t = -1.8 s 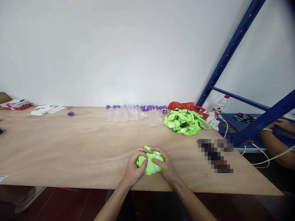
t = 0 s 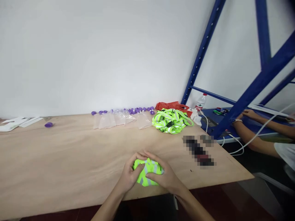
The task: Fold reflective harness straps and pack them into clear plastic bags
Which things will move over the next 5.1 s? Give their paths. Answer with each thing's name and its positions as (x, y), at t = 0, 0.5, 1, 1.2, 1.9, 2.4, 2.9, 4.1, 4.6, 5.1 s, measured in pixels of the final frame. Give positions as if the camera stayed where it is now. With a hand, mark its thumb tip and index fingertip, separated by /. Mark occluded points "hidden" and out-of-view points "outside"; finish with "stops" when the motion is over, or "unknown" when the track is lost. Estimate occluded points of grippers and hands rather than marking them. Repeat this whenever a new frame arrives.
folded neon reflective harness: (147, 172) (122, 167) (144, 155) (154, 154) (167, 159) (166, 164) (160, 164) (151, 164) (150, 161) (147, 163)
clear plastic zip bag: (144, 121) (144, 121) (144, 121) (144, 121) (145, 120) (145, 130) (143, 144) (133, 141) (138, 146) (137, 147)
left hand: (144, 162)/(145, 161) (120, 157)/(120, 156) (142, 136)/(144, 141) (154, 138)/(154, 142) (146, 125)/(145, 122) (140, 136)/(145, 133) (143, 157)/(151, 148) (147, 157)/(146, 151) (155, 166)/(154, 158) (151, 164)/(149, 155)
right hand: (145, 176)/(143, 153) (121, 181)/(116, 156) (145, 161)/(140, 148) (150, 161)/(149, 147) (170, 163)/(165, 152) (167, 170)/(165, 155) (161, 170)/(158, 154) (150, 171)/(158, 151) (152, 170)/(156, 155) (154, 179)/(158, 163)

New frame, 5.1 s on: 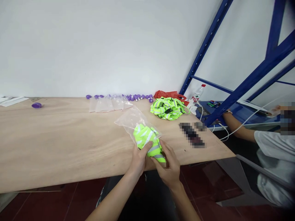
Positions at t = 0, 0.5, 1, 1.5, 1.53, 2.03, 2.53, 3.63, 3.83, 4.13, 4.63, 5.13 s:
folded neon reflective harness: (148, 141) (144, 136) (142, 132) (143, 132) (143, 132) (138, 132) (140, 141) (136, 139) (134, 137) stops
clear plastic zip bag: (137, 128) (140, 130) (142, 132) (144, 135) (144, 135) (140, 136) (140, 146) (136, 137) stops
left hand: (153, 141)/(150, 135) (153, 139)/(150, 135) (154, 141)/(151, 140) (156, 147)/(152, 144) (155, 147)/(152, 145) (147, 144)/(144, 137) (144, 152)/(147, 145) (130, 119)/(132, 125) (128, 119)/(129, 124) (125, 118)/(126, 123) (126, 119)/(126, 123) (128, 121)/(127, 124)
right hand: (153, 155)/(159, 140) (154, 148)/(156, 139) (155, 145)/(155, 144) (149, 148)/(145, 151) (149, 148)/(145, 153) (163, 147)/(160, 141) (151, 160)/(141, 154) (141, 120)/(140, 122) (140, 117)/(140, 121) (140, 119)/(141, 122) stops

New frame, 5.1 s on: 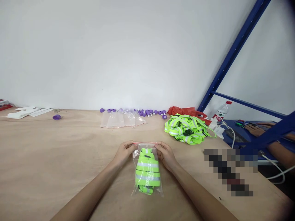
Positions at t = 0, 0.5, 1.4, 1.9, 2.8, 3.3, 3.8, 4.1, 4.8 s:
folded neon reflective harness: (148, 171) (148, 177) (153, 178) (153, 121) stops
clear plastic zip bag: (148, 169) (148, 175) (152, 177) (153, 122) stops
neon reflective harness with black buckles: hidden hidden hidden hidden (180, 125) (204, 68) (152, 145) (154, 155) (151, 146)
right hand: (154, 144)/(155, 147) (151, 147)/(152, 151) (149, 148)/(151, 151) (158, 140)/(156, 133) (178, 114)/(181, 111) (247, 7)/(247, 8) (167, 72)/(172, 76) (166, 103)/(168, 105) (181, 138)/(179, 131)

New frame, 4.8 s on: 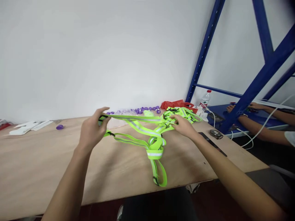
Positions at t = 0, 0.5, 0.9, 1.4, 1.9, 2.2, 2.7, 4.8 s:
neon reflective harness with black buckles: (148, 134) (139, 145) (139, 144) (152, 142) (150, 145) (150, 146) (150, 141) (162, 152)
left hand: (111, 119)/(112, 111) (114, 131)/(114, 128) (133, 143)/(136, 136) (143, 157)/(141, 142) (153, 149)/(152, 140) (154, 150)/(155, 151) (140, 144)/(139, 147) (61, 107)/(62, 115)
right hand: (171, 125)/(169, 120) (167, 131)/(169, 125) (157, 160)/(147, 151) (174, 136)/(174, 134) (164, 141)/(163, 139) (165, 144)/(164, 143) (176, 148)/(174, 143) (196, 100)/(198, 103)

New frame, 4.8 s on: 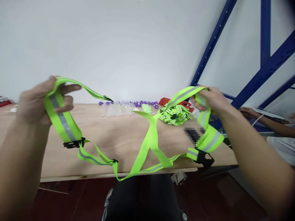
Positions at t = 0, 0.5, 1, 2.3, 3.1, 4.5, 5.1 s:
neon reflective harness with black buckles: (152, 134) (140, 137) (138, 135) (141, 130) stops
left hand: (66, 82)/(67, 90) (99, 110)/(98, 114) (119, 134)/(121, 125) (152, 157)/(155, 146) (164, 144)/(161, 146) (159, 162)/(162, 153) (159, 162)/(161, 153)
right hand: (190, 93)/(192, 96) (161, 116)/(162, 112) (171, 131)/(173, 129) (187, 126)/(183, 117) (179, 150)/(174, 141) (157, 118)/(158, 118) (163, 109)/(164, 105)

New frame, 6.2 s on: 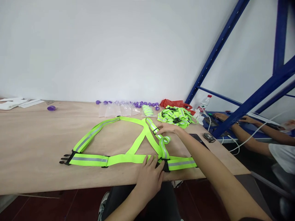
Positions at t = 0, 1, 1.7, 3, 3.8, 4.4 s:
left hand: (163, 171)/(165, 162) (162, 172)/(165, 162) (162, 172)/(165, 162) (179, 172)/(172, 154) stops
right hand: (157, 134)/(155, 131) (171, 113)/(170, 115) (165, 121)/(165, 118) (175, 148)/(171, 145) (185, 123)/(183, 119) (181, 114)/(179, 110)

